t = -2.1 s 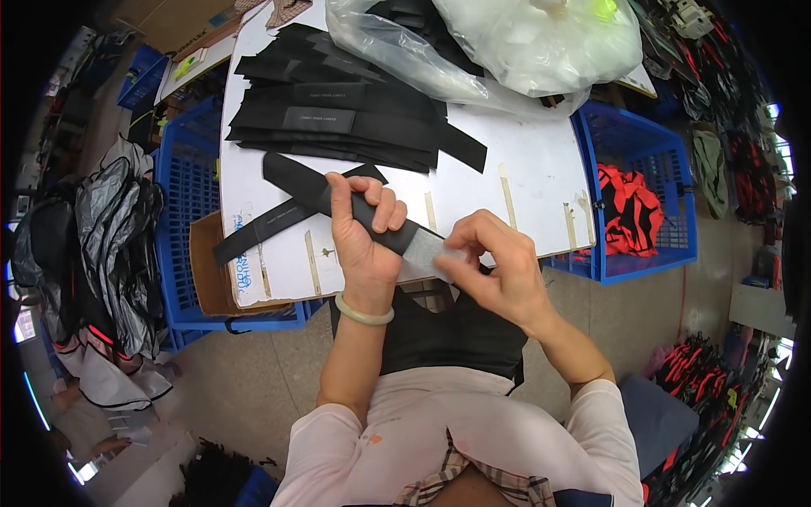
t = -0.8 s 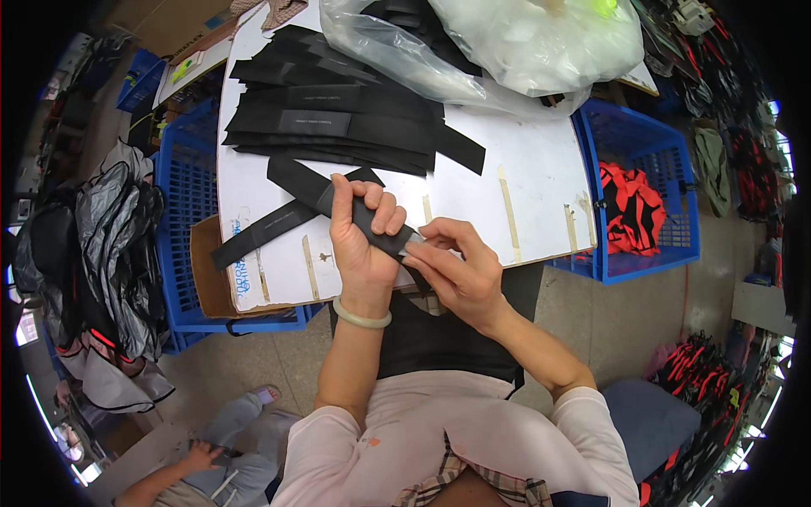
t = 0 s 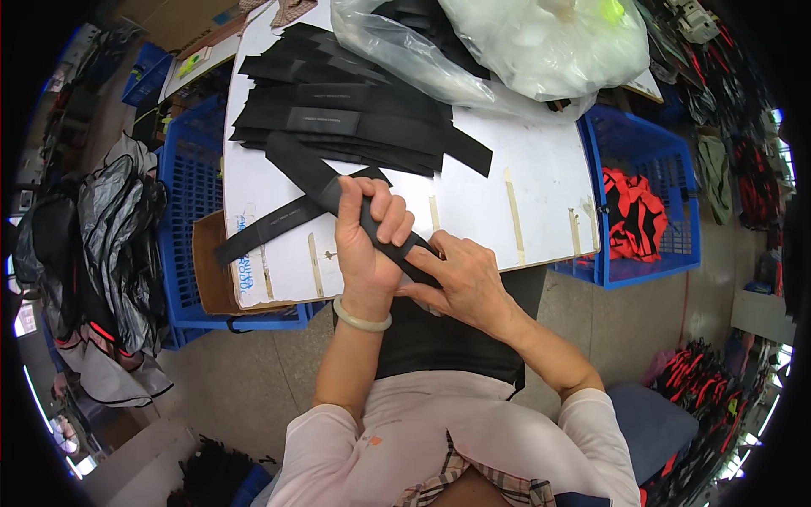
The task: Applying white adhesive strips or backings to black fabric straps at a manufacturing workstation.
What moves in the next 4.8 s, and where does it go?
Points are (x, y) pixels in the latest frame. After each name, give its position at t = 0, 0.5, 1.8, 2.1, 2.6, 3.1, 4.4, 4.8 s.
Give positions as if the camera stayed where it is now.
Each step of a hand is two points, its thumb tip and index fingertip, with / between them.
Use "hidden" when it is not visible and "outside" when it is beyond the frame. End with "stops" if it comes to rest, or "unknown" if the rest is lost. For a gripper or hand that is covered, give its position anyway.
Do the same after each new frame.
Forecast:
black fabric strap: (365, 214) (422, 250) (455, 251) (440, 245) (424, 227) (421, 226) (466, 251) (464, 249)
left hand: (335, 180)/(367, 194) (490, 269)/(465, 261) (514, 249)/(491, 270) (471, 226)/(475, 265) (379, 180)/(449, 200) (412, 206)/(430, 202) (489, 275)/(509, 247) (494, 276)/(511, 248)
right hand: (407, 294)/(409, 258) (443, 301)/(443, 282) (455, 299)/(482, 286) (451, 296)/(469, 283) (482, 260)/(485, 249) (473, 259)/(472, 254) (538, 266)/(534, 246) (543, 263)/(536, 246)

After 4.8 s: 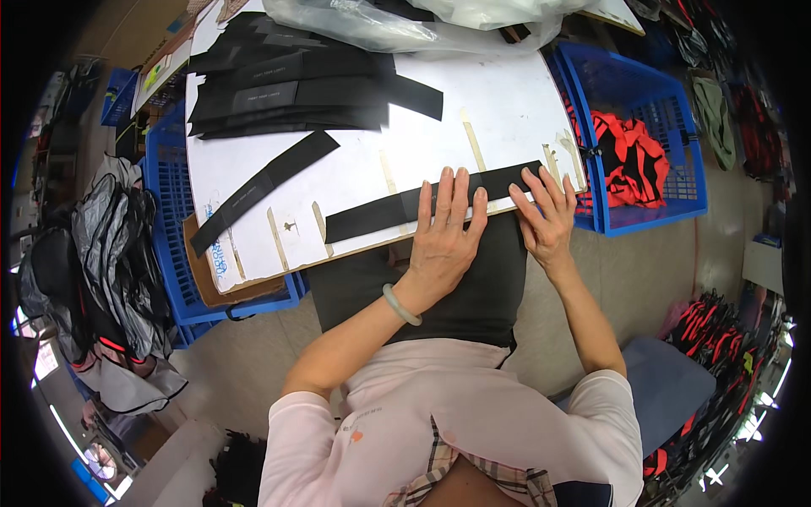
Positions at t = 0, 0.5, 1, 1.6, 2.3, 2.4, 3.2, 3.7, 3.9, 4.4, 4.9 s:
black fabric strap: (431, 200) (433, 199) (437, 200) (446, 196) (445, 204) (447, 204) (427, 215) (260, 189) (257, 194) (244, 194) (244, 194)
black fabric strap: hidden hidden hidden hidden hidden hidden hidden (278, 105) (279, 107) (311, 153) (351, 147)
left hand: (467, 226)/(480, 193) (476, 227)/(481, 195) (478, 226)/(484, 193) (460, 230)/(478, 195) (455, 227)/(477, 196) (456, 227)/(480, 195) (457, 223)/(468, 194) (296, 189)/(297, 168) (299, 190)/(293, 166) (290, 138)/(311, 121) (343, 125)/(374, 125)
right hand: (523, 207)/(512, 188) (525, 212)/(516, 189) (369, 223)/(358, 201) (523, 177)/(536, 166) (531, 177)/(545, 172) (533, 177)/(546, 171) (547, 174)/(557, 169) (304, 110)/(299, 92) (301, 105)/(302, 92) (376, 174)/(391, 173) (407, 184)/(417, 177)

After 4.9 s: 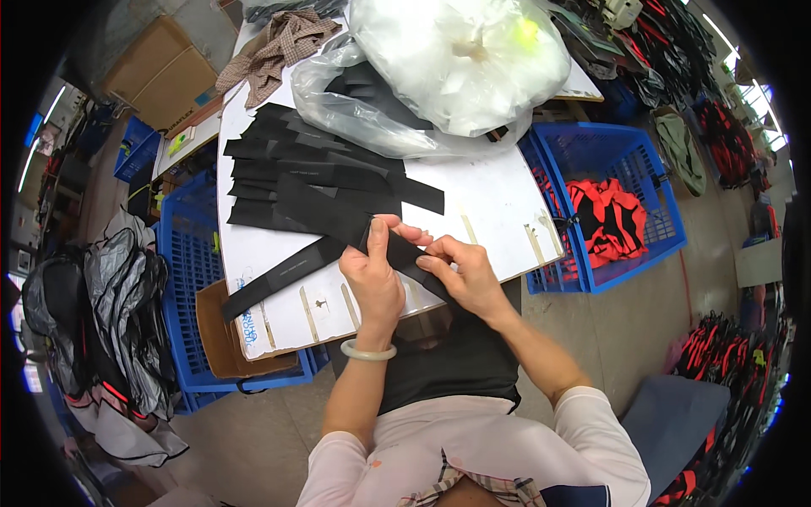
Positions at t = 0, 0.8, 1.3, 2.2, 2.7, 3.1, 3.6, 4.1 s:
black fabric strap: (378, 238) (375, 227) (370, 250) (366, 273) (368, 273) (363, 271) (359, 268) (361, 265)
translucent white strip: hidden (434, 248) (409, 195) (431, 279) (429, 298) (408, 294) (394, 289) hidden
left hand: (375, 221)/(396, 222) (351, 198)/(379, 231) (397, 227)/(395, 216) (346, 236)/(368, 257) (341, 244)/(372, 263) (335, 240)/(364, 259) (328, 235)/(356, 255) (342, 239)/(381, 268)
right hand: (420, 268)/(428, 262) (422, 243)/(426, 220) (442, 209)/(449, 206) (432, 288)/(438, 276) (424, 303)/(438, 290) (419, 307)/(427, 295) (405, 319)/(403, 291) (417, 323)/(412, 297)

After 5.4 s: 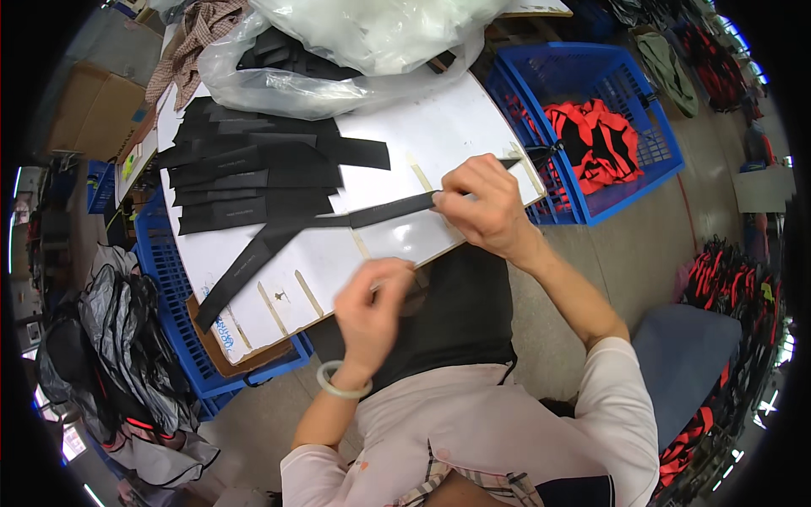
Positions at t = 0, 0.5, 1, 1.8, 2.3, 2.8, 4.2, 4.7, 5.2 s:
black fabric strap: (393, 209) (412, 237) (412, 242) (408, 243) (411, 240) (407, 235) (238, 291) (250, 281) (250, 281)
black fabric strap: hidden hidden hidden hidden hidden hidden (249, 205) (273, 229) (312, 223)
left hand: (403, 275)/(402, 260) (427, 271)/(429, 234) (443, 262)/(440, 228) (444, 260)/(440, 228) (458, 254)/(454, 219) (433, 258)/(435, 226) (281, 278)/(255, 252) (250, 235)/(259, 201) (299, 234)/(309, 193)
right hand: (443, 213)/(447, 206) (468, 245)/(462, 225) (474, 241)/(466, 222) (472, 241)/(467, 221) (360, 269)/(348, 255) (338, 276)/(333, 264) (275, 209)/(263, 194) (315, 224)/(317, 217) (365, 242)/(374, 229)

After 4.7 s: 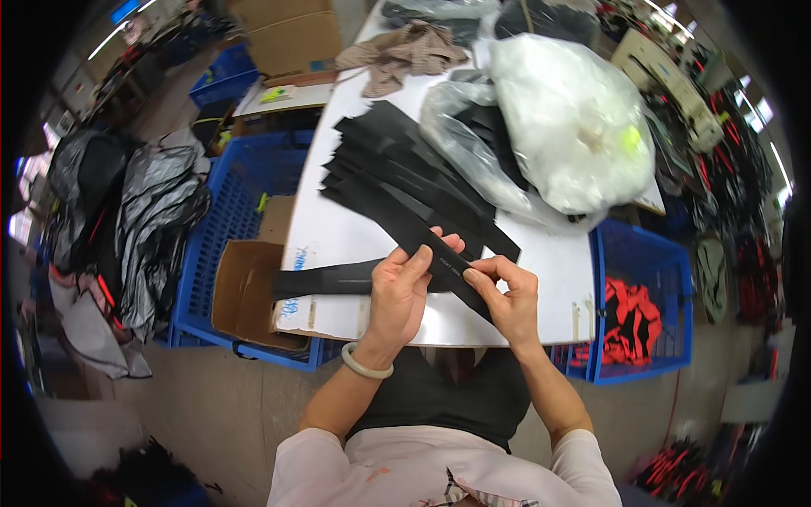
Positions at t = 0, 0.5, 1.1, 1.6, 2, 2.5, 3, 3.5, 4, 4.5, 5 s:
black fabric strap: (437, 257) (462, 272) (464, 281) (466, 264) (469, 262) (451, 278) (432, 289) (445, 272) (434, 284) (426, 277) (430, 284)
translucent white strip: hidden hidden hidden hidden hidden hidden hidden (481, 255) (486, 298) (473, 325) (480, 322)
left hand: (425, 250)/(436, 230) (461, 274)/(476, 252) (465, 263)/(475, 262) (455, 239)/(469, 244) (482, 245)/(491, 255) (442, 234)/(455, 270) (434, 253)/(443, 281) (482, 268)/(480, 245) (480, 296)/(475, 286) (402, 228)/(422, 258) (402, 230)/(427, 261)
right hand: (469, 275)/(472, 271) (482, 308)/(490, 303) (490, 316)/(495, 318) (487, 308)/(499, 294) (484, 309)/(500, 290) (556, 176)/(554, 176) (569, 180)/(569, 179) (484, 278)/(487, 253) (479, 315)/(486, 296) (474, 334)/(489, 330) (476, 330)/(496, 329)

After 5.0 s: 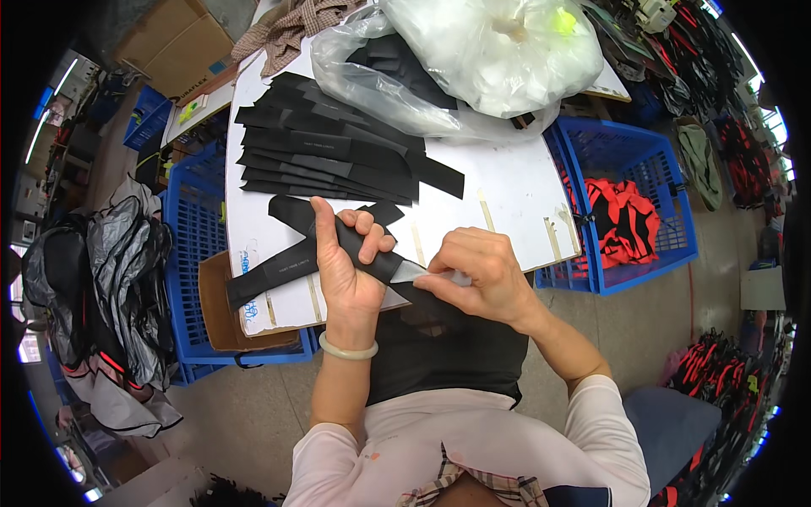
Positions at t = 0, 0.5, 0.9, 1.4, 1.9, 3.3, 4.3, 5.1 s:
black fabric strap: (357, 247) (354, 247) (362, 246) (374, 249) (375, 245) (456, 269) stops
translucent white strip: (424, 274) (415, 275) (406, 271) hidden hidden hidden hidden hidden
left hand: (308, 201)/(345, 224) (302, 206)/(338, 227) (310, 204)/(348, 224) (324, 204)/(362, 229) (369, 235)/(416, 240) (472, 291)/(484, 264) stops
right hand: (424, 283)/(446, 277) (437, 291)/(452, 277) (425, 280)/(436, 270) (418, 275)/(438, 263) (445, 285)/(447, 261) (507, 282)/(502, 261) (509, 280)/(505, 260) (515, 269)/(514, 252)

